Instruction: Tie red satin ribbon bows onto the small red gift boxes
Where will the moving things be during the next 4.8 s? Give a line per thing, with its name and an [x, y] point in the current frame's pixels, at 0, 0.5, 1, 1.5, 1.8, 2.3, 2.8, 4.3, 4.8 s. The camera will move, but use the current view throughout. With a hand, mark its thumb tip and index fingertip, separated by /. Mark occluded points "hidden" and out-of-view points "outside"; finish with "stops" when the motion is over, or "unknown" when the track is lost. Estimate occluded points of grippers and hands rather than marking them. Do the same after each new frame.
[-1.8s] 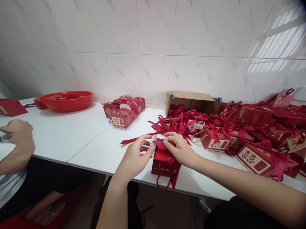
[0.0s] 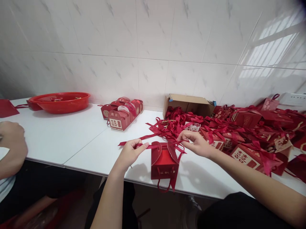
red satin ribbon: [163, 146] [161, 147] [160, 152] [161, 148] [161, 147] [164, 147] [169, 149] [172, 131] [174, 126]
left hand: [150, 143]/[138, 151] [147, 144]/[139, 152] [145, 151]/[138, 157] [143, 178]/[145, 177] [143, 157]/[141, 145] [129, 128]/[127, 123] [145, 105]/[142, 102] [176, 121]/[168, 108] [175, 125]/[168, 112]
right hand: [181, 142]/[189, 145] [179, 141]/[194, 144] [175, 151]/[189, 149] [184, 176]/[182, 176] [180, 156]/[172, 145] [198, 117]/[195, 116] [189, 110]/[184, 115] [182, 122]/[173, 124] [177, 130]/[166, 120]

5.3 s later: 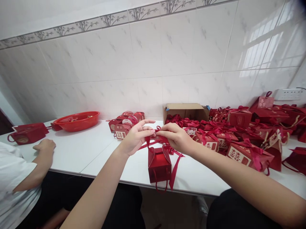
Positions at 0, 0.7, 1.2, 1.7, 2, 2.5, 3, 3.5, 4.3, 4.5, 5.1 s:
small red gift box with gold lettering: [159, 165] [161, 165] [164, 164] [165, 165] [166, 164] [165, 165] [158, 168] [159, 168] [162, 168] [166, 169] [167, 169]
red satin ribbon: [157, 137] [160, 156] [162, 156] [164, 158] [166, 156] [163, 156] [165, 154] [168, 148] [162, 154] stops
left hand: [155, 130]/[156, 123] [133, 160]/[135, 158] [157, 156]/[154, 153] [159, 157]/[155, 153] [159, 157]/[153, 162] [158, 159]/[152, 161] [153, 157]/[151, 145] [156, 148]/[155, 136] [157, 149]/[152, 153] [159, 154]/[153, 159] [155, 155]/[152, 164]
right hand: [163, 136]/[154, 137] [182, 150]/[187, 149] [165, 157]/[165, 141] [166, 161]/[165, 149] [169, 148]/[182, 155] [172, 154]/[181, 156] [174, 147]/[176, 151] [172, 147]/[175, 152] [163, 150]/[162, 154] [164, 151]/[164, 155] [164, 151]/[166, 157]

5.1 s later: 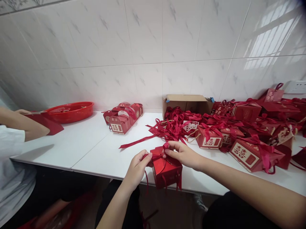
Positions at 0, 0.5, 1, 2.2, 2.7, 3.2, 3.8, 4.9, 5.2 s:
small red gift box with gold lettering: [166, 169] [166, 168] [164, 166] [163, 169] [163, 170] [162, 169] [159, 168] stops
red satin ribbon: [162, 153] [155, 152] [163, 142] [160, 153] [159, 153] [158, 150] [159, 152] [159, 152] [156, 156]
left hand: [153, 152]/[149, 161] [150, 147]/[143, 162] [167, 124]/[170, 130] [156, 153]/[159, 153] [157, 152]/[158, 152] [155, 153]/[156, 153] [156, 152]/[158, 152] [153, 151]/[157, 153] [150, 150]/[154, 152]
right hand: [163, 149]/[165, 155] [162, 151]/[163, 154] [162, 152]/[163, 158] [163, 154]/[159, 153] [159, 155]/[161, 158] [157, 151]/[160, 155] [163, 155]/[159, 154] [166, 150]/[157, 151] [172, 155]/[156, 160]

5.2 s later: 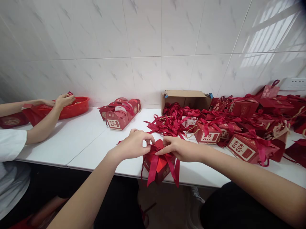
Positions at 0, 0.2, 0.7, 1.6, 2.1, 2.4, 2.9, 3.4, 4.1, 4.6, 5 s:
red satin ribbon: [155, 151] [155, 152] [156, 152] [157, 153] [157, 152] [158, 152] [161, 150] [162, 151] [162, 152] [162, 153] [158, 153]
left hand: [149, 146]/[153, 148] [151, 150]/[152, 149] [152, 149]/[152, 149] [156, 152]/[154, 153] [155, 144]/[152, 152] [156, 152]/[150, 152] [161, 144]/[157, 150] [161, 149]/[159, 149] [162, 150]/[157, 152] [162, 151]/[156, 152] [132, 135]/[141, 136]
right hand: [171, 150]/[155, 156] [171, 151]/[156, 157] [170, 151]/[156, 158] [171, 151]/[156, 160] [169, 153]/[156, 161] [167, 153]/[157, 160] [166, 145]/[165, 140] [169, 142]/[171, 137] [165, 142]/[172, 146] [166, 142]/[172, 146] [178, 174]/[162, 133]

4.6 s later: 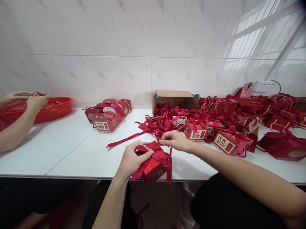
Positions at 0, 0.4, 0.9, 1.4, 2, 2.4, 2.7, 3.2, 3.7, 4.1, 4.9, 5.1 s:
small red gift box with gold lettering: [154, 164] [152, 163] [193, 132] [218, 113] stops
red satin ribbon: [170, 169] [170, 169] [170, 169] [170, 169] [150, 155] [152, 156] [151, 146] [156, 140] [165, 145] stops
small red gift box with cream label: [105, 122] [105, 122] [105, 122] [105, 122] [105, 122] [105, 122] [105, 122] [118, 128] [142, 148] [144, 144] stops
left hand: [154, 151]/[148, 152] [124, 137]/[133, 137] [136, 142]/[133, 143] [141, 146]/[138, 146] [153, 158]/[154, 157] [151, 156]/[151, 158] [119, 121]/[113, 118] [114, 124]/[110, 120] [135, 139]/[142, 137] [148, 143]/[149, 131] [153, 141]/[157, 141] [154, 142]/[158, 141]
right hand: [158, 142]/[164, 146] [170, 172]/[154, 133] unknown

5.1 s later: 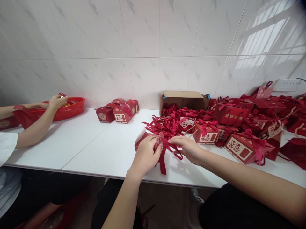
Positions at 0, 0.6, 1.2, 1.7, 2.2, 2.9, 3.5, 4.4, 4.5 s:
red satin ribbon: [173, 148] [173, 146] [174, 147] [174, 147] [172, 152] [174, 149] [181, 151] [173, 140] [176, 132]
small red gift box with cream label: [148, 145] [149, 146] [150, 146] [149, 147] [145, 152] [149, 150] [163, 153] [167, 149] [170, 146]
left hand: [161, 143]/[165, 142] [162, 145]/[166, 143] [164, 147]/[167, 147] [166, 150]/[168, 147] [167, 153]/[167, 145] [166, 147]/[168, 142] [174, 149]/[176, 144] [166, 136]/[169, 141] [165, 130]/[167, 136]
right hand: [169, 142]/[170, 144] [170, 139]/[170, 141] [170, 142]/[170, 144] [171, 142]/[173, 144] [168, 145]/[169, 147] [167, 140]/[170, 144] [173, 137]/[175, 141] [170, 136]/[171, 132] [170, 132]/[169, 129]

